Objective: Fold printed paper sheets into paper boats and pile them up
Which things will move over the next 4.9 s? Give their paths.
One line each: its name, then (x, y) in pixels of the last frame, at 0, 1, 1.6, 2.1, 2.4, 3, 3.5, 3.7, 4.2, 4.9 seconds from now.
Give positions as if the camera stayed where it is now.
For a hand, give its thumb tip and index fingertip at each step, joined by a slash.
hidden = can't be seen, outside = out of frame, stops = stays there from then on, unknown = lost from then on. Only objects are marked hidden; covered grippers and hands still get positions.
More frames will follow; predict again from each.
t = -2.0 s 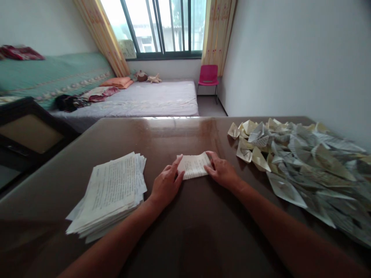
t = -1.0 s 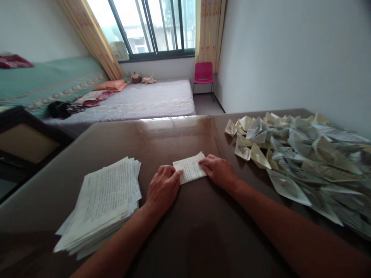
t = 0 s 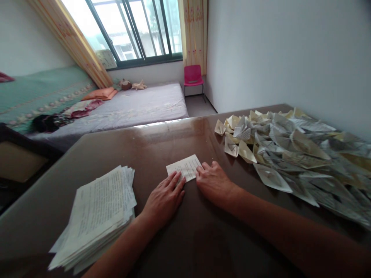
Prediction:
printed paper sheet: (184, 168) (179, 172) (184, 176) (183, 175) (182, 175) (183, 174) (184, 174) (183, 175) (181, 177) (186, 177)
left hand: (183, 193)/(186, 179) (174, 186)/(180, 179) (170, 195)/(181, 189) (171, 196)/(178, 188) (172, 195)/(178, 188) (185, 204)/(183, 180) (180, 197)/(182, 183) (180, 196)/(182, 184) (178, 193)/(179, 185) (177, 194)/(179, 190)
right hand: (199, 180)/(198, 181) (188, 182)/(190, 182) (193, 177)/(194, 181) (189, 170)/(196, 171) (189, 170)/(195, 171) (189, 170)/(197, 171) (191, 169)/(197, 170) (192, 168)/(196, 168) (186, 195)/(180, 171) (185, 187)/(184, 174)

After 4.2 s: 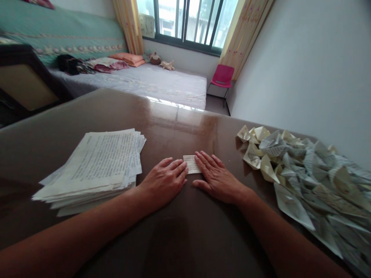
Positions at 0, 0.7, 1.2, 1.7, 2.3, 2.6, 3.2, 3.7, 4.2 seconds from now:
printed paper sheet: (193, 164) (201, 166) (202, 167) (194, 164) (191, 166) stops
left hand: (186, 179)/(189, 171) (188, 179)/(189, 176) (185, 173)/(189, 168) (185, 174)/(187, 173) (180, 181)/(185, 180) (180, 182)/(184, 181) (184, 183)/(191, 178) stops
right hand: (193, 184)/(193, 158) (198, 176)/(198, 163) (204, 159)/(208, 147) (198, 189)/(195, 165) (201, 173)/(208, 181) (200, 172)/(208, 178) (201, 172)/(208, 177) (201, 188)/(198, 185) (205, 178)/(200, 177)

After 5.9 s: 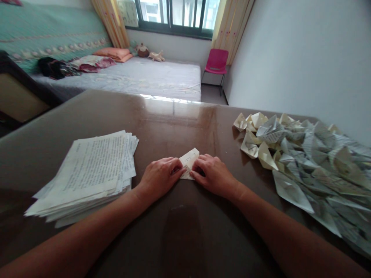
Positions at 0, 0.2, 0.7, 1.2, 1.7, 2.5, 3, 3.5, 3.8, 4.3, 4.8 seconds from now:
printed paper sheet: (188, 164) (188, 163) (188, 163) (190, 162) (188, 164) (188, 162) (189, 163) (186, 160) (188, 166) (197, 169) (192, 172)
left hand: (185, 169)/(179, 171) (185, 168)/(179, 171) (184, 167)/(180, 169) (184, 166)/(180, 168) (181, 163)/(178, 163) (182, 186)/(198, 177) (185, 184)/(198, 178) (190, 179)/(194, 173) (171, 166)/(187, 158) (178, 174)/(188, 165) (192, 185)/(190, 170)
right hand: (191, 173)/(196, 174) (191, 173)/(195, 174) (192, 179)/(193, 171) (198, 180)/(192, 176) (199, 180)/(193, 181) (204, 170)/(192, 167) (197, 167)/(192, 156) (197, 176)/(191, 172) (204, 162)/(193, 164) (205, 154)/(200, 150) (199, 177)/(191, 169)

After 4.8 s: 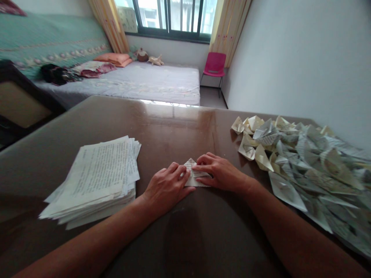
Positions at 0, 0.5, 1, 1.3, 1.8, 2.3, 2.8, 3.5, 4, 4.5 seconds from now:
left hand: (193, 187)/(190, 173) (192, 188)/(197, 175) (184, 189)/(189, 174) (179, 187)/(187, 172) (180, 187)/(186, 178) (179, 187)/(184, 182) (175, 185)/(182, 180) (181, 189)/(185, 181) (179, 181)/(183, 183) (179, 183)/(181, 186)
right hand: (199, 179)/(191, 172) (201, 170)/(189, 162) (197, 171)/(189, 163) (195, 176)/(190, 165) (196, 179)/(188, 169) (196, 188)/(194, 184) (197, 183)/(194, 181) (198, 190)/(196, 180) (200, 179)/(197, 183) (200, 181)/(201, 186)

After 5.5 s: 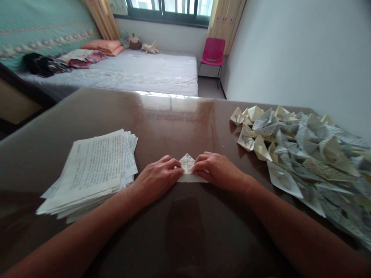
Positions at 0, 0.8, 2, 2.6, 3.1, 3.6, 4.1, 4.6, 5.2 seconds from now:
printed paper sheet: (187, 169) (188, 169) (191, 171) (193, 170) (186, 181) (194, 167) (193, 170) (194, 168) (194, 166)
left hand: (182, 175)/(184, 175) (175, 167)/(181, 162) (189, 187)/(192, 173) (190, 174)/(190, 173) (189, 174)/(192, 162) (185, 167)/(180, 162) (183, 178)/(188, 177) (182, 171)/(181, 169) (182, 167)/(178, 164)
right hand: (196, 172)/(193, 175) (195, 168)/(200, 167) (211, 187)/(204, 172) (197, 170)/(199, 165) (195, 175)/(194, 164) (192, 169)/(195, 163) (201, 180)/(195, 177) (209, 172)/(206, 169) (208, 167)/(208, 165)

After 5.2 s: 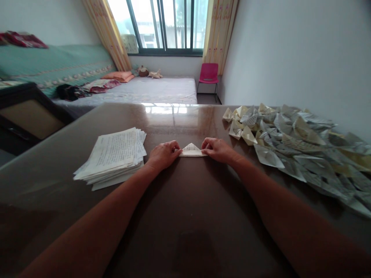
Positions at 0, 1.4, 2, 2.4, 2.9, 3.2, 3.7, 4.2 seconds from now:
printed paper sheet: (191, 151) (195, 151) (197, 150) (194, 151) (196, 153) (197, 155) (199, 155) (196, 155)
left hand: (181, 151)/(178, 151) (185, 162)/(195, 156) (191, 156)/(195, 147) (193, 162)/(196, 159) (196, 164)/(201, 159) (198, 163)/(202, 159) (196, 158)/(200, 149) (189, 156)/(192, 149)
right hand: (204, 151)/(203, 150) (220, 156)/(213, 154) (208, 155)/(208, 153) (210, 160)/(205, 149) (206, 158)/(207, 159) (210, 159)/(208, 161) (205, 155)/(207, 158) (205, 154)/(207, 156)

